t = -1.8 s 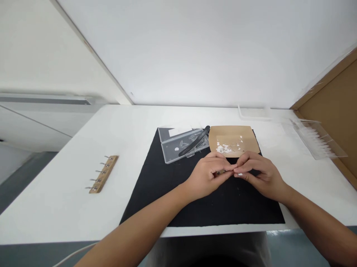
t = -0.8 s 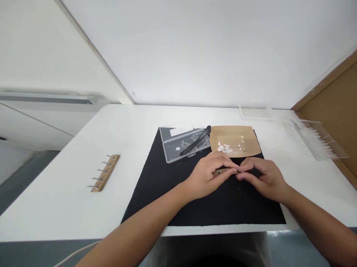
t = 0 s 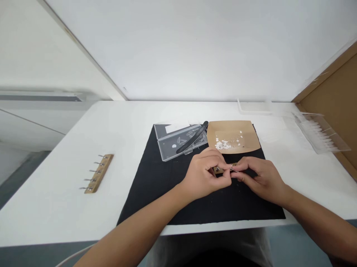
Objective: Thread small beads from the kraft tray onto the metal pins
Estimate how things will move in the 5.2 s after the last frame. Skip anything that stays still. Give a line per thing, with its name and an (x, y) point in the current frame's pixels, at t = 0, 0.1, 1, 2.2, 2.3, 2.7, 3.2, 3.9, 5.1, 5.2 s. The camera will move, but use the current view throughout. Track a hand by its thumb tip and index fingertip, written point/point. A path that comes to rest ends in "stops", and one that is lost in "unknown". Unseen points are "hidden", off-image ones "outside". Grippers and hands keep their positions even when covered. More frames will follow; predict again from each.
left hand: (229, 169)/(230, 173) (229, 171)/(230, 174) (232, 176)/(233, 172) (235, 177)/(236, 173) (235, 176)/(235, 173) (236, 177)/(236, 175) (237, 177)/(236, 175) (238, 177)/(236, 177) (232, 176)/(231, 176) (232, 176)/(230, 175)

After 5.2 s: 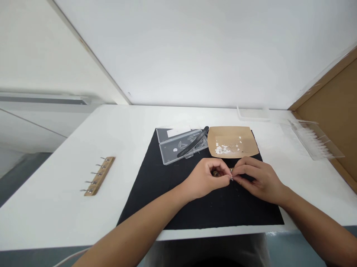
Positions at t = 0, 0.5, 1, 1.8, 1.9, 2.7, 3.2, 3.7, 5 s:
small metal pin stand: (231, 177) (234, 172) (244, 166) (243, 170) stops
left hand: (232, 180)/(230, 179) (221, 161)/(224, 163) (214, 147)/(219, 147) (228, 182)/(224, 170) (226, 180)/(223, 171) stops
right hand: (236, 177)/(232, 177) (239, 170)/(236, 171) (246, 167)/(246, 167) (245, 171)/(243, 171) (245, 171)/(243, 171) (245, 170)/(242, 170) (246, 171)/(243, 171) (246, 171)/(245, 173) (258, 163)/(256, 160)

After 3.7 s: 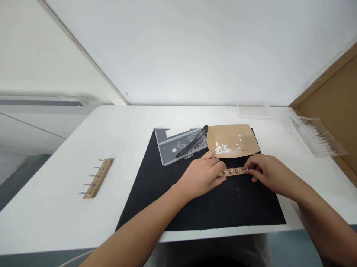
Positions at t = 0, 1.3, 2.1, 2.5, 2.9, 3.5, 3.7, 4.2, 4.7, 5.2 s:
black curved nail file: (193, 142) (193, 142) (193, 142) (193, 142) (193, 142) (194, 140) (194, 139) (194, 138) (199, 128) (238, 140)
clear artificial nail tip: hidden hidden hidden hidden (278, 133) (274, 134) (271, 135) (268, 136) (266, 134) hidden
left hand: (225, 176)/(222, 172) (226, 178)/(223, 172) (218, 168)/(225, 170) (212, 161)/(217, 164) (183, 140)/(182, 146) (190, 147)/(187, 149) (188, 148)/(186, 150) (186, 146)/(185, 149) (194, 139)/(194, 139) (229, 155)/(227, 155)
right hand: (247, 170)/(246, 172) (259, 162)/(257, 159) (279, 140)/(280, 139) (295, 131)/(294, 130) (280, 135)/(278, 133) (276, 137)/(275, 135) (272, 139)/(271, 136) (270, 140)/(269, 138) (268, 138)/(265, 135) (242, 158)/(238, 145)

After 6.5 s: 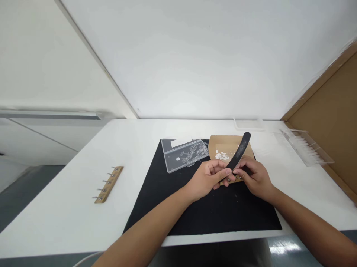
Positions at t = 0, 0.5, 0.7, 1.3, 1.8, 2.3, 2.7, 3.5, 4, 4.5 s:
black curved nail file: (238, 155) (232, 154) (236, 153) (229, 160) (230, 168) (237, 158) (235, 154) stops
clear artificial nail tip: hidden (241, 159) (241, 160) (244, 158) (244, 155) (253, 152) (246, 154) (242, 153) (240, 154) (236, 155)
left hand: (234, 170)/(230, 172) (226, 166)/(228, 166) (224, 164)/(223, 161) (213, 164)/(213, 164) (224, 173)/(217, 170) (222, 163)/(216, 166) (222, 163)/(221, 164) (226, 165)/(224, 165) (226, 165)/(223, 165) (225, 163)/(221, 167)
right hand: (234, 169)/(237, 173) (243, 160)/(243, 163) (244, 159)/(245, 161) (245, 160)/(247, 157) (249, 158)/(243, 155) (256, 152)/(255, 150) (249, 155)/(248, 157) (243, 155)/(246, 158) (241, 155)/(244, 160) (237, 156)/(240, 161)

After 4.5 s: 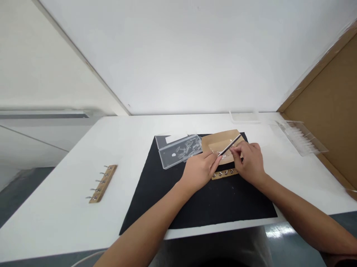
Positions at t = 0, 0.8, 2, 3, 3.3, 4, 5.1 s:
clear artificial nail tip: (231, 148) (230, 147) (225, 152) (224, 152) (226, 150) stops

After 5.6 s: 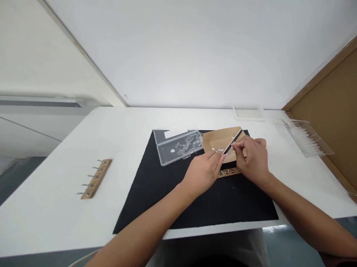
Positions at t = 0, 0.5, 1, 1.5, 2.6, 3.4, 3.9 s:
black curved nail file: (231, 144) (206, 131) (193, 137) (189, 144) stops
clear artificial nail tip: (233, 145) (229, 148) (225, 154) (228, 160) (225, 165) (212, 151) (212, 151)
left hand: (224, 157)/(223, 160) (201, 141)/(196, 147) (196, 141)/(193, 142) (225, 160)/(228, 160) (229, 168)/(219, 156) (208, 149)/(207, 154) (207, 148)/(207, 152)
right hand: (233, 147)/(236, 153) (231, 147)/(238, 152) (226, 154)/(234, 158) (228, 161)/(236, 166) (224, 166)/(227, 161) (215, 179)/(215, 169) (213, 178)/(213, 170)

